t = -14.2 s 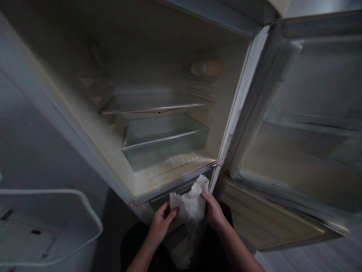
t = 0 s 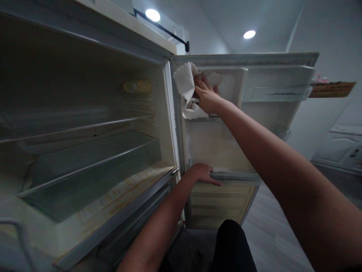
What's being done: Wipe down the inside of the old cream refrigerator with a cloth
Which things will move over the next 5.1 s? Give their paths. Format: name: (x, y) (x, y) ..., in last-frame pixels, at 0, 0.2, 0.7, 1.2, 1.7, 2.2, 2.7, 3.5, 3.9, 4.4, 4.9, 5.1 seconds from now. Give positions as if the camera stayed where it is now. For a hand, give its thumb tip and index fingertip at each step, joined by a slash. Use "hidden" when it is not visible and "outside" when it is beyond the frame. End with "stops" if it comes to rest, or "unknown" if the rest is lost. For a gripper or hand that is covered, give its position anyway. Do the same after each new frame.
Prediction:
white cleaning cloth: (191, 89) (193, 88) (202, 83) (200, 91) (201, 92) (209, 77) (184, 122) (175, 133) (184, 121) (198, 120) (218, 119) (218, 120)
left hand: (222, 188)/(211, 176) (221, 188)/(211, 176) (220, 188)/(211, 175) (220, 188)/(211, 175) (220, 187)/(212, 175) (219, 187)/(212, 173) (218, 186)/(211, 173) (218, 186)/(211, 173) (218, 186)/(211, 173) (218, 186)/(211, 173) (220, 183)/(210, 173) (219, 180)/(209, 170)
right hand: (192, 105)/(188, 88) (192, 104)/(192, 85) (193, 97)/(202, 78) (191, 101)/(197, 85) (195, 104)/(193, 87) (202, 102)/(200, 97) (187, 117)/(178, 110) (175, 144)/(181, 125) (183, 122)/(180, 114) (197, 120)/(191, 107) (221, 119)/(218, 111) (218, 119)/(218, 112)

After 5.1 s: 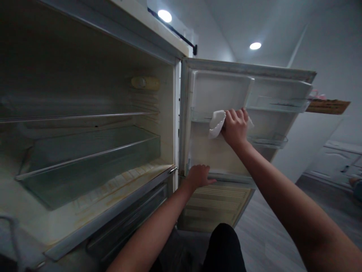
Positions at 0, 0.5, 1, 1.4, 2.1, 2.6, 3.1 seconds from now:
white cleaning cloth: (221, 123) (215, 123) (192, 123) (197, 129) (205, 119) (224, 122) (206, 97)
right hand: (221, 123)/(221, 116) (211, 124)/(216, 114) (191, 118)/(194, 109) (195, 127)/(199, 115) (199, 119)/(201, 110) (222, 123)/(220, 115) (203, 99)/(200, 98)

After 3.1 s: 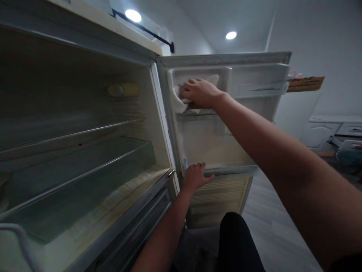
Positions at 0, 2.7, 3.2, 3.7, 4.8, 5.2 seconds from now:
white cleaning cloth: (188, 95) hidden (245, 75) (261, 74) (249, 88) (277, 91)

